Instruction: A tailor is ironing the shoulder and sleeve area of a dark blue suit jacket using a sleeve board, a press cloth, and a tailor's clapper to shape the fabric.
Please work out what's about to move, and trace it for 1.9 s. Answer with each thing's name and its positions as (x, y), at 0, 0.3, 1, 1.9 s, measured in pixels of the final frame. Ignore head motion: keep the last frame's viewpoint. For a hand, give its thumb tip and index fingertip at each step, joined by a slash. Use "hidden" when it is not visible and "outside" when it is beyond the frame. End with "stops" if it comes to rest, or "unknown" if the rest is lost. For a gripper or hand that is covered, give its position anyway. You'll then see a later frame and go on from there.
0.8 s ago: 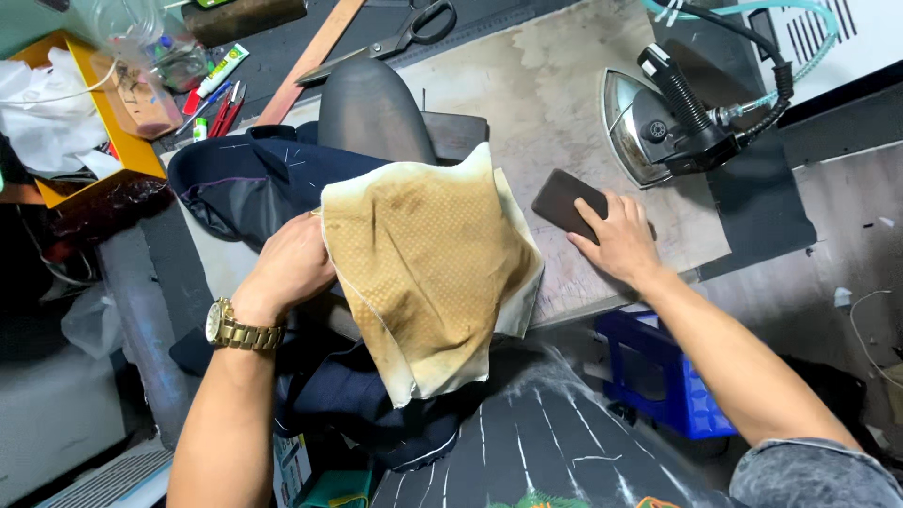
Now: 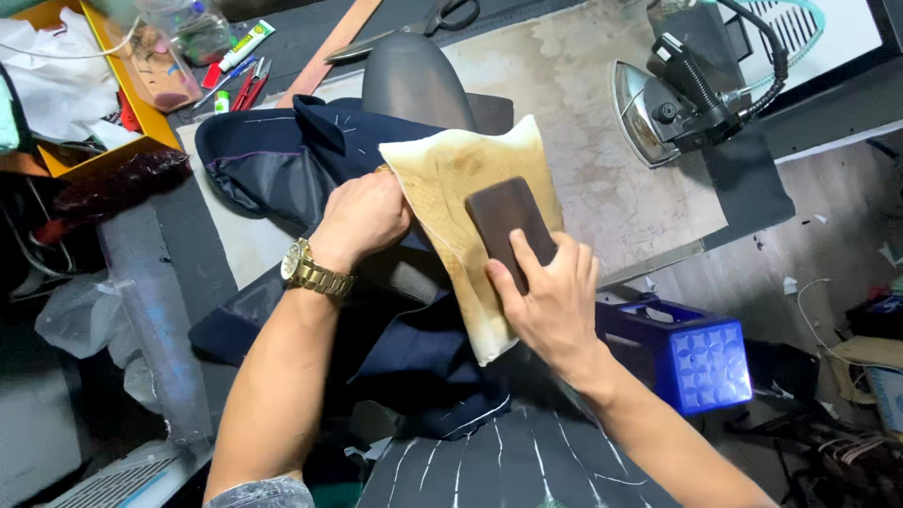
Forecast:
dark brown wooden tailor's clapper: (515, 240) (485, 181) (520, 159) (631, 200)
right hand: (487, 257)/(512, 229) (462, 206)/(485, 178) (493, 187)/(517, 157) (607, 173)/(611, 154)

